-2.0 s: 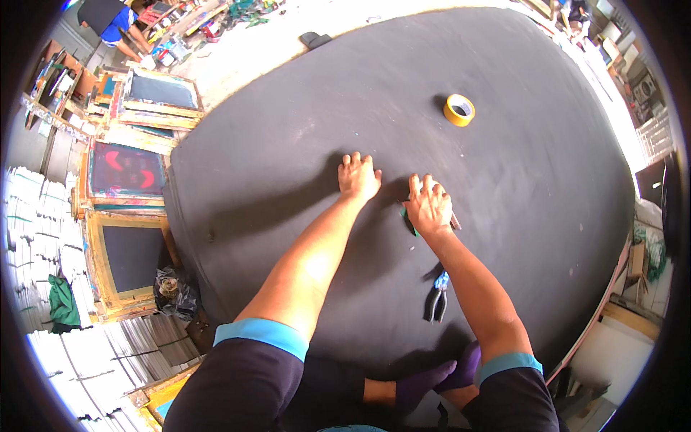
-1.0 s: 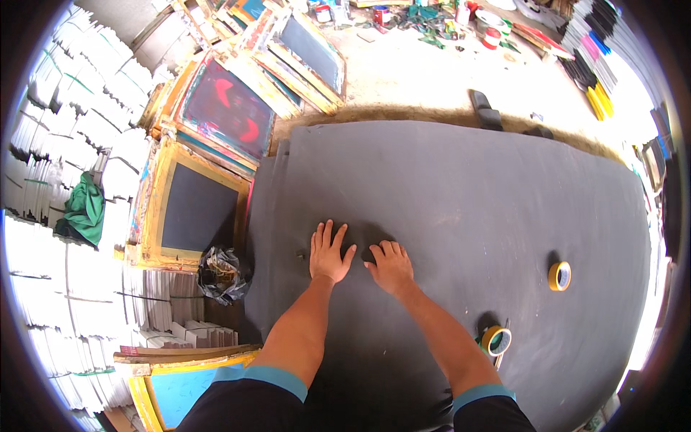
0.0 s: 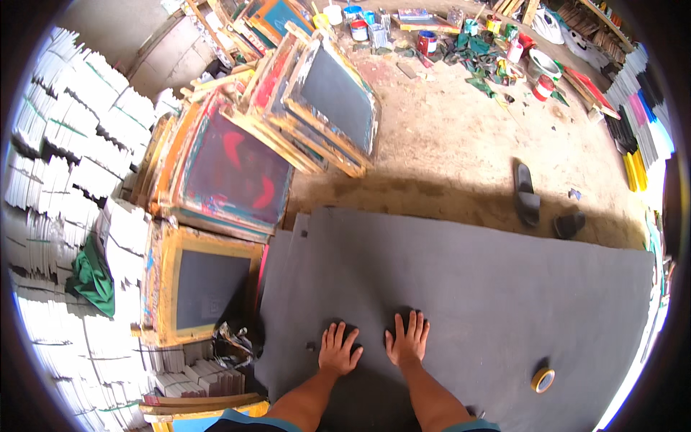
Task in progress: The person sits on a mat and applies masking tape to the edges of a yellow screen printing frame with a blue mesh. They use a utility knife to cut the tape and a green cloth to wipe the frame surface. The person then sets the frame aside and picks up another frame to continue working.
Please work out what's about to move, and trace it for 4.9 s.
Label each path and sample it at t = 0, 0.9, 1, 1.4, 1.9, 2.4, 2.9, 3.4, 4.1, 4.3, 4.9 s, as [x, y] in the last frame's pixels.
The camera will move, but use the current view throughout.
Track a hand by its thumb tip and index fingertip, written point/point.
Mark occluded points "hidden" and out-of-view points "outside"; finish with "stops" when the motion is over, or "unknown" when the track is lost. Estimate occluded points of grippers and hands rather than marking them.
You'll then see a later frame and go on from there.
wooden screen frame with gray-blue mesh: [337, 99] [337, 99] [337, 99] [337, 99] [337, 99] [337, 91] [395, 86] [433, 126] [397, 340] [401, 343] [400, 365]
right hand: [387, 333]/[398, 314] [387, 307]/[393, 289] [387, 270]/[394, 253] [386, 266]/[393, 248] [338, 189]/[353, 171] [312, 124]/[327, 113] [419, 91]/[411, 94] [499, 188]/[503, 160] [369, 411]/[388, 401] [372, 413]/[389, 401] [399, 423]/[419, 412]

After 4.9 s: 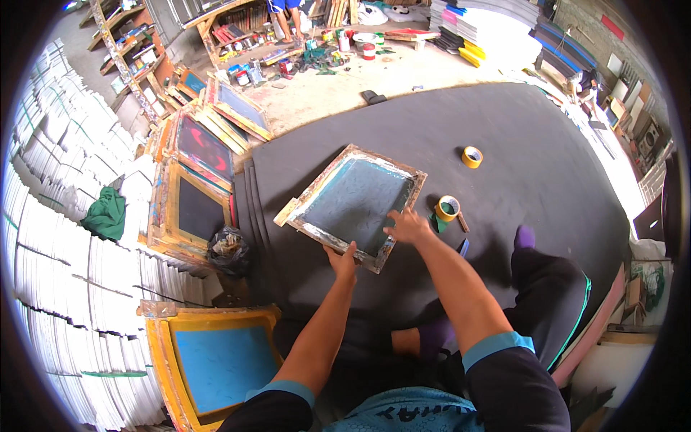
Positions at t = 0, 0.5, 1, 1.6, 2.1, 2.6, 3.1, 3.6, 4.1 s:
wooden screen frame with gray-blue mesh: [354, 205] [360, 222] [358, 221] [362, 223] [360, 224] [362, 222] [362, 223] [388, 226] [390, 224]
yellow tape roll: [447, 208] [447, 208] [447, 208] [445, 208] [469, 199] stops
black-handled pliers: hidden [447, 287] [447, 287] [447, 287] [447, 287] [447, 287] [450, 285] [453, 280] [456, 274]
left hand: [356, 243]/[326, 239] [351, 266]/[326, 261] [349, 268]/[322, 264] [355, 272]/[323, 263] [346, 272]/[315, 264] [347, 272]/[318, 258] [348, 270]/[316, 261] [364, 271]/[336, 254] [357, 265]/[337, 257]
right hand: [385, 229]/[393, 216] [415, 239]/[417, 223] [402, 250]/[400, 232] [436, 226]/[443, 214] [455, 221]/[462, 208] [456, 243]/[465, 244] [447, 296]/[449, 282] [419, 265]/[421, 260] [380, 282]/[386, 276]

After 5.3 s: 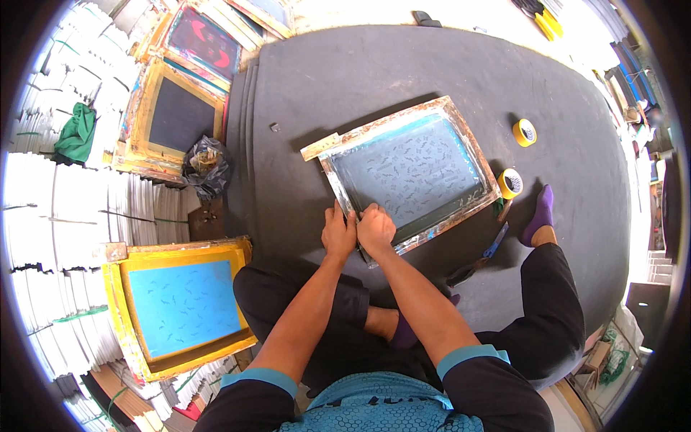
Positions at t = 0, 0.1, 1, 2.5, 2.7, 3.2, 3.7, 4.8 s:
strip of used clear tape: hidden hidden hidden hidden hidden hidden [393, 240] [454, 209]
left hand: [353, 213]/[337, 199] [352, 212]/[338, 198] [353, 211]/[339, 198] [353, 210]/[335, 198] [355, 209]/[337, 196] [353, 209]/[335, 197] [354, 209]/[336, 196] [401, 228]/[384, 207]
right hand: [362, 212]/[370, 213] [361, 213]/[370, 215] [367, 222]/[373, 223] [380, 236]/[381, 233] [381, 243]/[384, 239] [379, 241]/[380, 239] [390, 235]/[394, 230] [480, 185]/[480, 173]

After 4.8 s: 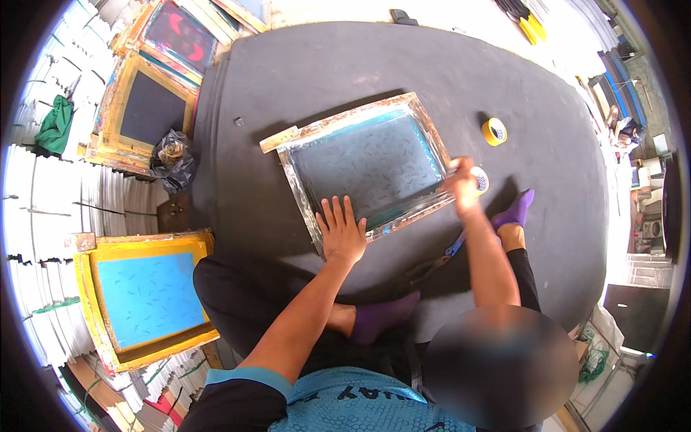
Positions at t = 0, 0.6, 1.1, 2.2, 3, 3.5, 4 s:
strip of used clear tape: [416, 202] [443, 191] [480, 107] [259, 233] [298, 237] stops
left hand: [361, 220]/[344, 198] [407, 223]/[403, 199] [405, 225]/[408, 205] [275, 199]/[268, 192] [315, 195]/[300, 204] stops
right hand: [443, 179]/[444, 167] [455, 193]/[469, 186] [513, 111]/[513, 116] [335, 212]/[342, 207] [334, 230]/[342, 231] [336, 230]/[343, 234] [343, 234]/[343, 232]

